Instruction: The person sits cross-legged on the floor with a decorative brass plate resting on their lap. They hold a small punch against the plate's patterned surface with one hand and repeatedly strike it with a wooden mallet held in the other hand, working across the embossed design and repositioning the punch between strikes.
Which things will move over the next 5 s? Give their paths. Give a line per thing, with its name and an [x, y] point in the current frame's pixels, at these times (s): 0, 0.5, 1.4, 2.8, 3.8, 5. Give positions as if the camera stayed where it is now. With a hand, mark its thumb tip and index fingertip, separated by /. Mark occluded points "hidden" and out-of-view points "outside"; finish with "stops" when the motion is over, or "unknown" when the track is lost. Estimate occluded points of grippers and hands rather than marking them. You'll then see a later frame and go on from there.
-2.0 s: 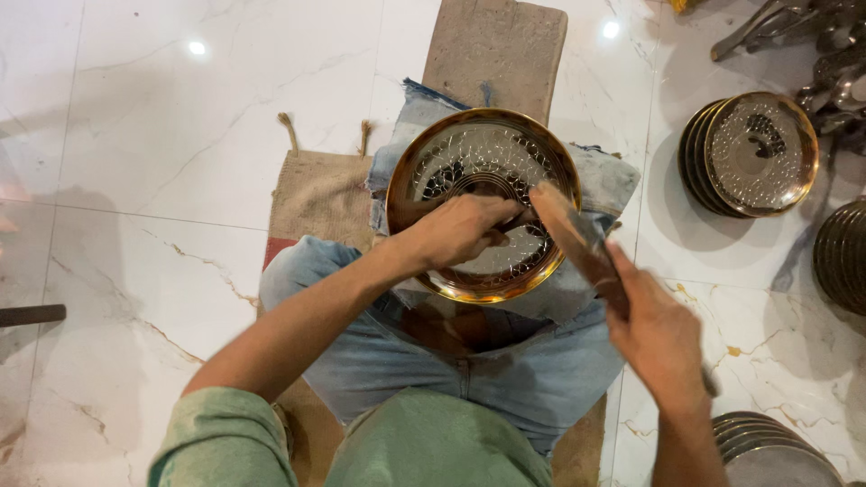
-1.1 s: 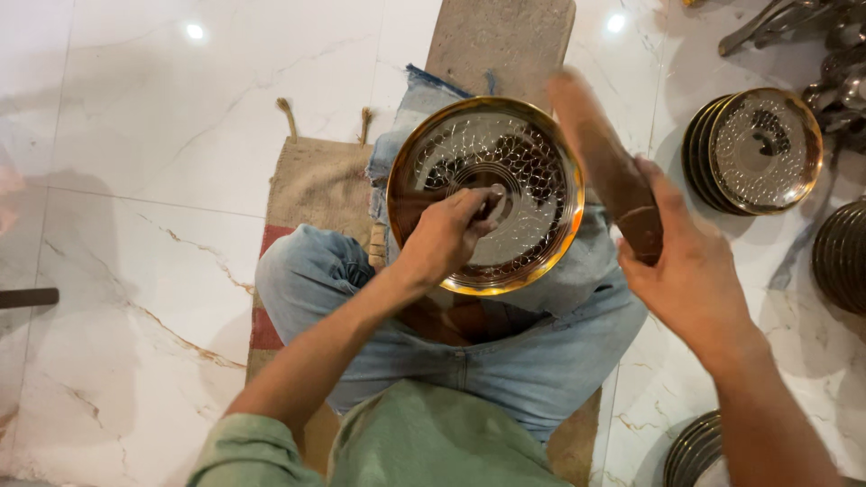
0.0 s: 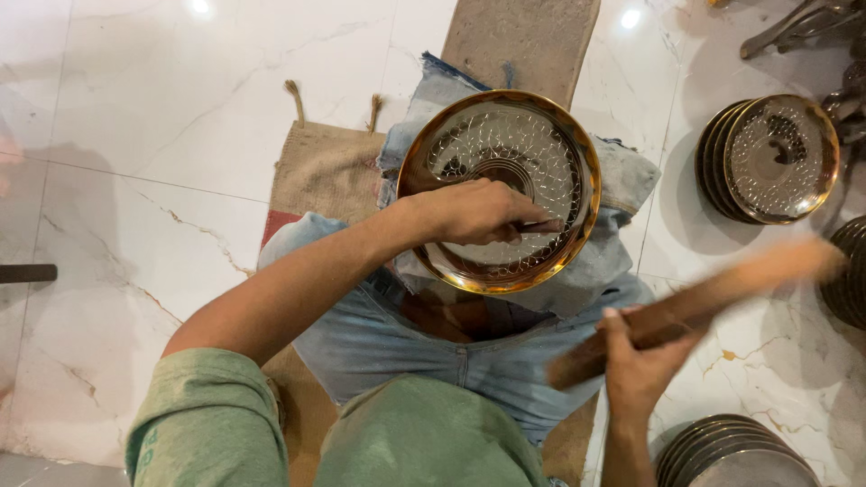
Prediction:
wooden mallet: [690, 311] [641, 238] [657, 229] [638, 282] [607, 224] [604, 326]
small metal punch: [539, 226] [514, 206] [478, 205] [517, 212] [446, 237] [493, 207]
left hand: [513, 244]/[554, 220] [508, 227]/[525, 194] [488, 221]/[478, 195] [504, 236]/[521, 209] [464, 231]/[450, 224] [495, 229]/[502, 187]
right hand: [613, 310]/[699, 295] [629, 262]/[652, 191] [638, 242]/[579, 174] [625, 298]/[625, 235] [581, 218]/[493, 177] [572, 340]/[634, 298]

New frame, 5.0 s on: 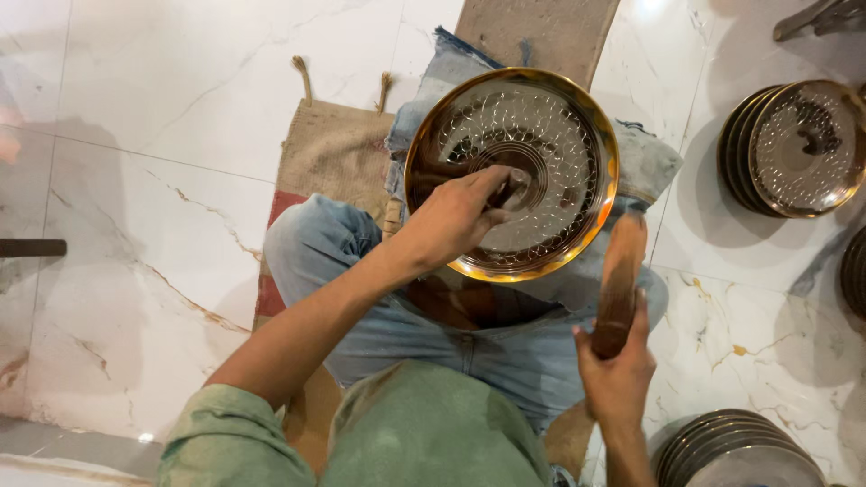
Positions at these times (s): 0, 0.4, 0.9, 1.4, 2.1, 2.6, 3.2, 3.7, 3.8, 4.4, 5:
wooden mallet: [613, 318] [649, 258] [619, 207] [649, 278] [589, 333] [597, 326] [602, 340] [591, 339] [591, 343] [575, 375] [581, 353]
small metal punch: [503, 192] [499, 199] [467, 194] [449, 232] [454, 182] [465, 182] [459, 181] [464, 204] [476, 195] [540, 272] [532, 245]
left hand: [505, 215]/[514, 172] [498, 219]/[509, 186] [479, 211]/[474, 186] [462, 226]/[449, 208] [475, 188]/[460, 174] [488, 182]/[474, 171] [490, 188]/[475, 177] [494, 213]/[479, 200] [502, 209]/[492, 184] [511, 280]/[544, 275] [524, 260]/[554, 242]
right hand: [579, 331]/[646, 290] [637, 279]/[631, 208] [609, 222]/[583, 122] [609, 270]/[521, 205] [552, 319]/[620, 292] [559, 316]/[622, 287] [557, 318]/[620, 270] [564, 331]/[610, 308] [565, 334]/[612, 312] [556, 374]/[585, 359] [566, 359]/[593, 330]

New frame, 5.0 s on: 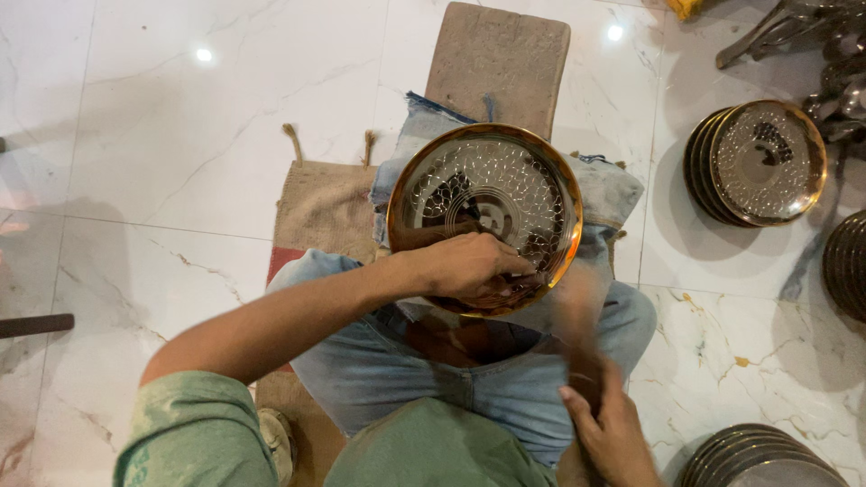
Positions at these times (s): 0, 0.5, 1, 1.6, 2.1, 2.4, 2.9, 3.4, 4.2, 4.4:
wooden mallet: [582, 379] [599, 281] [649, 263] [607, 383] [596, 384] [642, 374] [619, 323] [561, 209] [617, 333] [584, 385]
small metal punch: [518, 277] [451, 247] [471, 252] [524, 295] [534, 290] [532, 298] [486, 235] [443, 252] [509, 280] [523, 304]
left hand: [513, 293]/[539, 273] [471, 261]/[455, 240] [481, 262]/[479, 232] [501, 312]/[530, 296] [511, 308]/[538, 288] [507, 311]/[539, 298] [493, 260]/[499, 228] [466, 264]/[446, 253] [507, 301]/[526, 280] [503, 314]/[535, 301]
right hand: [568, 386]/[591, 354] [589, 302]/[587, 231] [604, 264]/[574, 189] [570, 368]/[620, 351] [558, 387]/[621, 364] [579, 368]/[633, 351] [586, 331]/[635, 277] [548, 224]/[526, 142] [584, 353]/[620, 305] [566, 376]/[615, 349]

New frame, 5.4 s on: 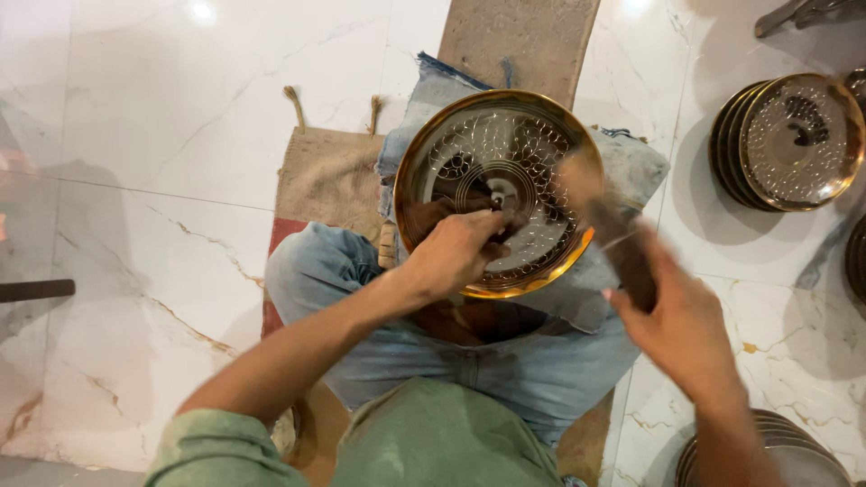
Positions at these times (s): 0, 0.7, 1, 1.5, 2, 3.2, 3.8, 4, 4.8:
wooden mallet: [639, 277] [596, 198] [630, 215] [649, 326] [662, 347] [602, 143] [651, 238] [653, 282] [624, 311]
small metal punch: [503, 230] [453, 229] [485, 229] [536, 269] [542, 260] [449, 233] [503, 228] [529, 246] [541, 244]
left hand: [507, 252]/[514, 219] [476, 242]/[462, 225] [483, 248]/[493, 219] [518, 288]/[539, 268] [526, 277]/[557, 258] [473, 238]/[454, 233] [501, 246]/[515, 216] [516, 262]/[541, 236] [522, 259]/[554, 240]
right hand: [611, 294]/[645, 220] [603, 217]/[564, 143] [617, 243]/[622, 159] [599, 331]/[653, 310] [613, 346]/[685, 330] [572, 186]/[629, 73] [623, 253]/[659, 178] [619, 302]/[672, 254] [594, 317]/[653, 281]

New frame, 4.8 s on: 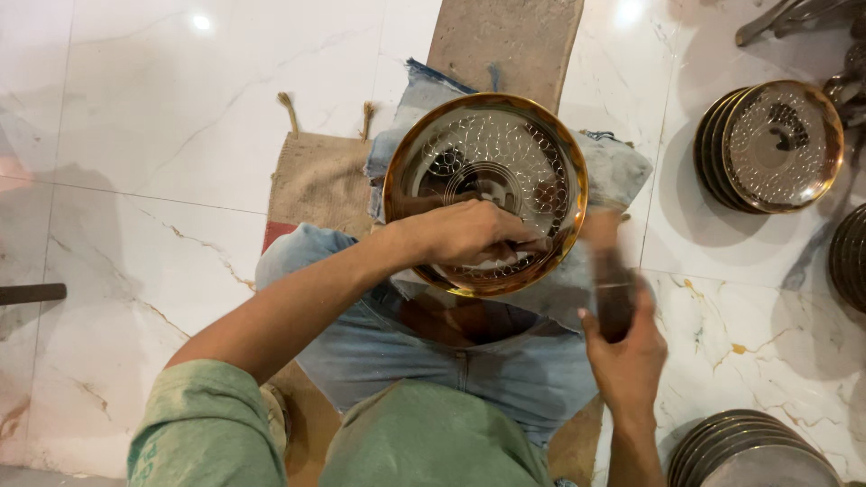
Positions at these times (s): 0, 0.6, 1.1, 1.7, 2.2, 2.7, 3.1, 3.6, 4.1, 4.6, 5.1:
wooden mallet: [613, 311] [593, 214] [544, 202] [655, 268] [622, 317] [636, 286] [665, 238] [577, 212] [612, 208] [600, 193] [635, 246]
small metal punch: [529, 245] [442, 236] [434, 237] [493, 227] [527, 223] [531, 227] [477, 214] [439, 230] [448, 211] [475, 191] [481, 199]
left hand: [511, 259]/[542, 240] [466, 234]/[455, 224] [462, 236]/[444, 229] [493, 237]/[505, 212] [512, 247]/[542, 212] [510, 244]/[547, 218] [481, 222]/[479, 196] [466, 228]/[447, 226] [472, 219]/[456, 214] [486, 209]/[479, 186] [487, 200]/[479, 187]
right hand: [584, 317]/[641, 281] [587, 234]/[553, 152] [547, 237]/[514, 141] [635, 279]/[609, 208] [586, 324]/[652, 286] [606, 305]/[663, 254] [647, 235]/[587, 171] [564, 204]/[476, 158] [578, 203]/[502, 145] [582, 207]/[582, 123] [611, 253]/[586, 182]

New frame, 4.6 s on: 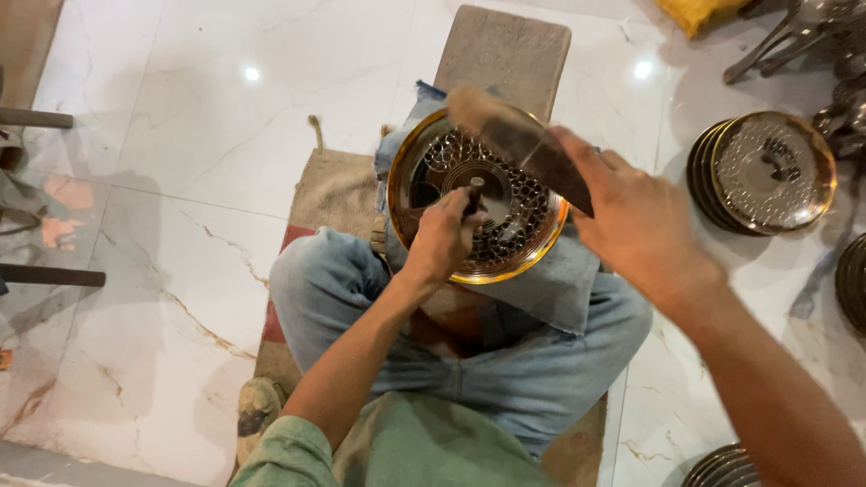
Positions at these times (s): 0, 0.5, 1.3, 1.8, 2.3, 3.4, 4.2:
wooden mallet: [582, 189] [623, 249] [617, 200] [551, 214] [554, 279] [656, 245] [634, 267]
small metal punch: [474, 196] [480, 204] [482, 204] [445, 233] [432, 198] [493, 216] [510, 233]
left hand: [484, 212]/[478, 192] [485, 205]/[478, 193] [488, 222]/[488, 188] [464, 232]/[447, 216] [457, 192]/[441, 184] [501, 238]/[502, 202] [508, 255]/[523, 223]
right hand: [567, 204]/[562, 126] [601, 256]/[575, 188] [592, 226]/[632, 147] [548, 215]/[476, 161] [525, 281]/[577, 245] [628, 265]/[609, 189] [617, 281]/[641, 222]

